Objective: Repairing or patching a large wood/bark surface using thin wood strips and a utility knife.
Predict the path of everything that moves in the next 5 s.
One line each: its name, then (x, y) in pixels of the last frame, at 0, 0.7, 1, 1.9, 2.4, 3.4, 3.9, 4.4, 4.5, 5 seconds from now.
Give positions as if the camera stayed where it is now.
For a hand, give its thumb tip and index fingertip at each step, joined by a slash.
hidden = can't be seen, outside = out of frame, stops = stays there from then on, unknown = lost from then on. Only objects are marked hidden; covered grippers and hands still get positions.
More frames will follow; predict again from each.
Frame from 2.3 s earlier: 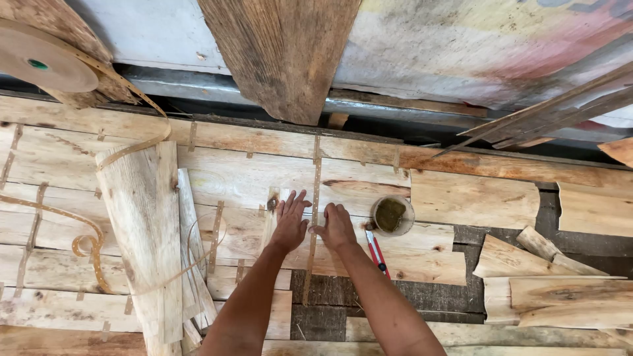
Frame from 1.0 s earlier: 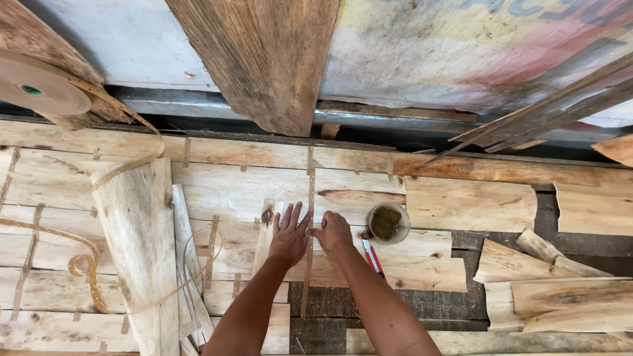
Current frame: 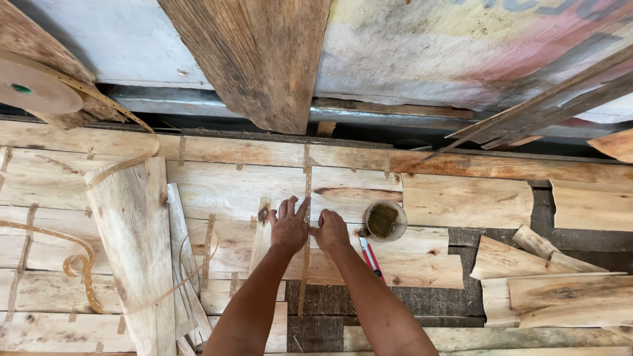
left hand: (304, 224)/(306, 198) (303, 263)/(298, 239) (302, 261)/(303, 239) (300, 263)/(294, 237) (300, 260)/(305, 249) (311, 270)/(305, 273) (310, 272)/(305, 276) stops
right hand: (306, 232)/(321, 228) (302, 233)/(321, 228) (303, 232)/(320, 227) (329, 287)/(330, 256) (332, 285)/(327, 260) (319, 263)/(326, 256) (317, 246)/(327, 258) (308, 241)/(328, 257) (308, 243)/(329, 257) (308, 259)/(330, 257)

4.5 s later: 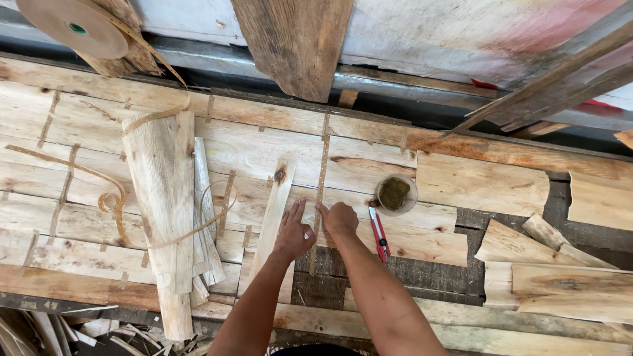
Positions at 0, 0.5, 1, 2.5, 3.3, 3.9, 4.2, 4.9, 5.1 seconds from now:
narrow wood strip with dark knot: (271, 222) (271, 222) (271, 222) (271, 222) (271, 222) (271, 222) (271, 222) (259, 211) (243, 205)
left hand: (312, 235)/(307, 239) (313, 236)/(308, 241) (315, 234)/(310, 240) (317, 200)/(317, 178) (318, 198)/(317, 177) (319, 198)/(317, 176) (321, 198)/(318, 176) (313, 202)/(288, 172) (305, 201)/(278, 174)
right hand: (314, 207)/(333, 222) (312, 221)/(334, 223) (317, 213)/(338, 222) (329, 203)/(340, 217) (325, 180)/(341, 199) (324, 178)/(340, 198) (321, 184)/(342, 196) (319, 187)/(339, 197) (318, 186)/(337, 197)

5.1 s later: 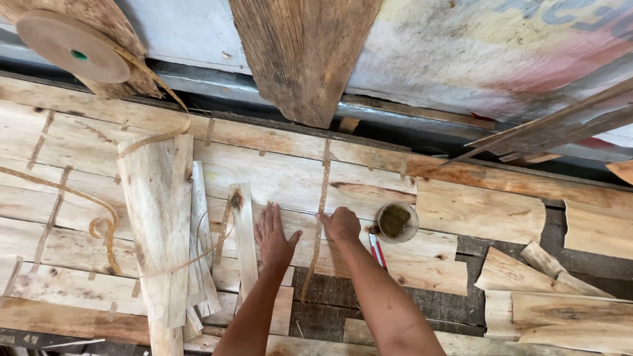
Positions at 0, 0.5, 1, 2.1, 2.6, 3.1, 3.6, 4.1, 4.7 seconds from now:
thin wood sliver: hidden (304, 210) (303, 211) (290, 207) (276, 250) (276, 250) (276, 250) (276, 250) (297, 254)
left hand: (301, 232)/(273, 204) (302, 235)/(289, 210) (291, 212)/(287, 208) (274, 207)/(274, 207) (274, 226)/(284, 228) (294, 242)/(294, 224) (297, 238)/(296, 219) (279, 243)/(276, 238) (298, 253)/(296, 254)
right hand: (314, 216)/(334, 227) (320, 214)/(332, 224) (315, 217)/(330, 224) (314, 218)/(330, 224) (312, 214)/(328, 228) (309, 221)/(328, 226) (309, 229)/(327, 221) (322, 226)/(328, 224) (338, 261)/(340, 259)

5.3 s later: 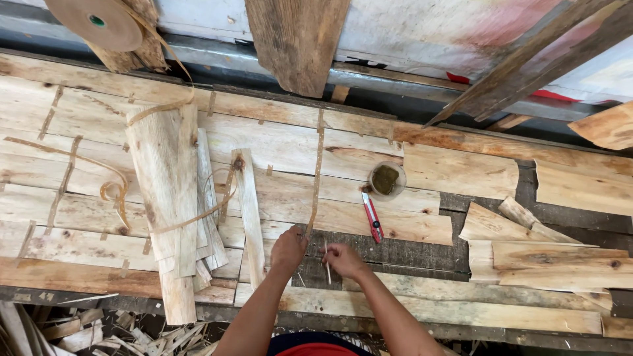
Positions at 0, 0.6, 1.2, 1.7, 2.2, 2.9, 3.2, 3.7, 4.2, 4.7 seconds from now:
narrow wood strip with dark knot: (250, 218) (250, 218) (250, 218) (250, 218) (250, 218) (254, 211) (276, 220) (301, 245) (283, 269) (286, 267)
red utility knife: (372, 218) (372, 218) (372, 218) (372, 218) (372, 207) (369, 214) (361, 227) (321, 250) (301, 271) (304, 272)
thin wood sliver: (327, 262) (313, 281) stops
left hand: (307, 239)/(299, 234) (311, 241)/(306, 244) (287, 243)/(289, 236) (286, 251)/(282, 235) (291, 259)/(293, 242) (263, 246)/(260, 242) (275, 256)/(278, 252) (296, 287)/(296, 286) (277, 271)/(276, 265) (279, 267)/(277, 262)
right hand: (325, 254)/(320, 252) (323, 253)/(323, 247) (322, 244)/(323, 243) (311, 252)/(316, 253) (353, 225)/(357, 218) (371, 225)/(377, 211) (358, 232)/(363, 226) (307, 252)/(307, 248) (289, 276)/(293, 273) (292, 276)/(295, 274)

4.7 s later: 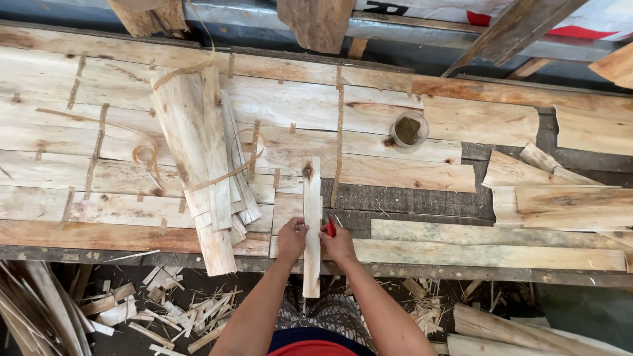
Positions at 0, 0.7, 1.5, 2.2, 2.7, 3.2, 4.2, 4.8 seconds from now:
red utility knife: (330, 228) (329, 227) (328, 225) (334, 222) (324, 215) (321, 213) (319, 211) (321, 222)
left hand: (306, 226)/(303, 222) (303, 225)/(299, 221) (303, 225)/(299, 222) (301, 225)/(307, 205) (303, 223)/(311, 203) stops
right hand: (319, 233)/(322, 231) (318, 231)/(321, 230) (317, 230)/(322, 232) (327, 222)/(326, 227) (322, 221)/(331, 202) (319, 220)/(327, 201) (314, 224)/(325, 201) (316, 240)/(326, 214)

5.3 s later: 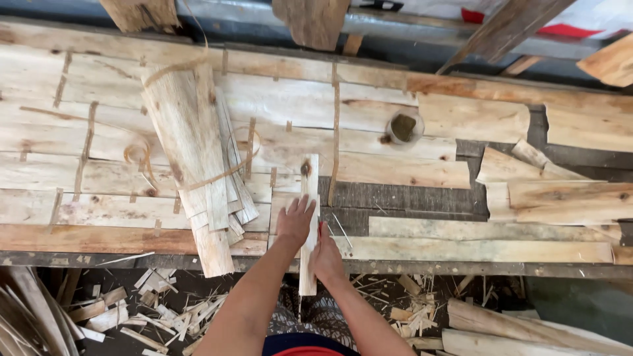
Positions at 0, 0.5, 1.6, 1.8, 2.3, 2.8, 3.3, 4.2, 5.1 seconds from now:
red utility knife: (320, 231) (325, 213) (320, 211) (319, 211) (319, 216) (320, 219) (321, 226) (321, 241) (323, 209)
right hand: (318, 238)/(327, 217) (324, 225)/(330, 201) (318, 218)/(325, 195) (318, 219)/(324, 196) (318, 230)/(325, 205) (319, 235)/(325, 209) (318, 243)/(325, 217) (319, 261)/(326, 234) (322, 217)/(328, 195)

